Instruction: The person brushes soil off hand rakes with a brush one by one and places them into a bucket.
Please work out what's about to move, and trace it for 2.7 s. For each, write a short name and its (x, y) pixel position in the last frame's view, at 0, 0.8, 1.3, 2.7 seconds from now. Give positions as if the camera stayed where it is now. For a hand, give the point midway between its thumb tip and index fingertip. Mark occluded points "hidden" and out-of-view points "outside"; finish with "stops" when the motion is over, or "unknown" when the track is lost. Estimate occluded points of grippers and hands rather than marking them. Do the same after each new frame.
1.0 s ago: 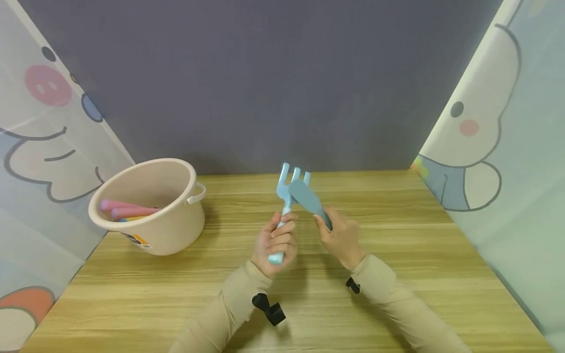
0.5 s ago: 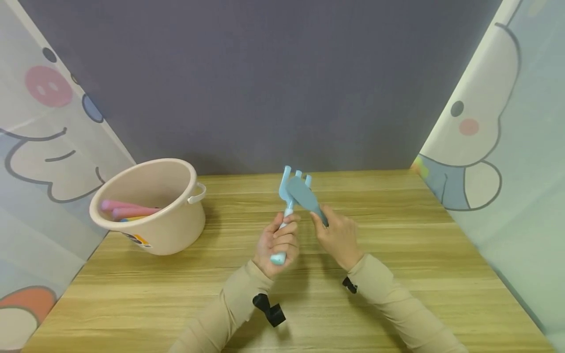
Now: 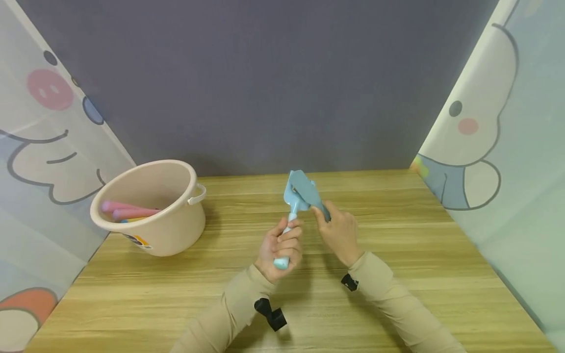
blue cleaning brush: (317, 202) (330, 196) (338, 194) hidden
left hand: (286, 224) (291, 231) (286, 239) unknown
right hand: (318, 212) (328, 207) (339, 206) unknown

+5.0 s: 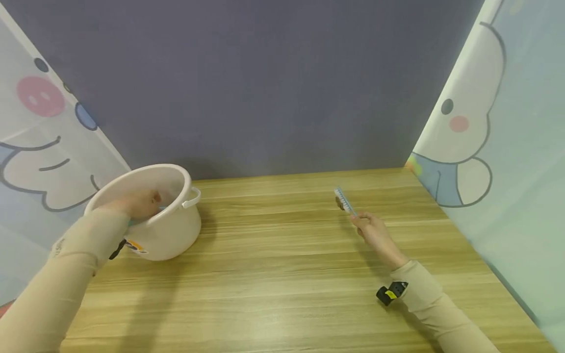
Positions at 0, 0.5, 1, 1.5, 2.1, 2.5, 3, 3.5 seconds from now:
blue cleaning brush: (351, 211) (351, 213) (350, 222) (349, 228) (349, 231) stops
right hand: (355, 220) (355, 221) (352, 230) (351, 235) (352, 243) (352, 244) (353, 243) (359, 185)

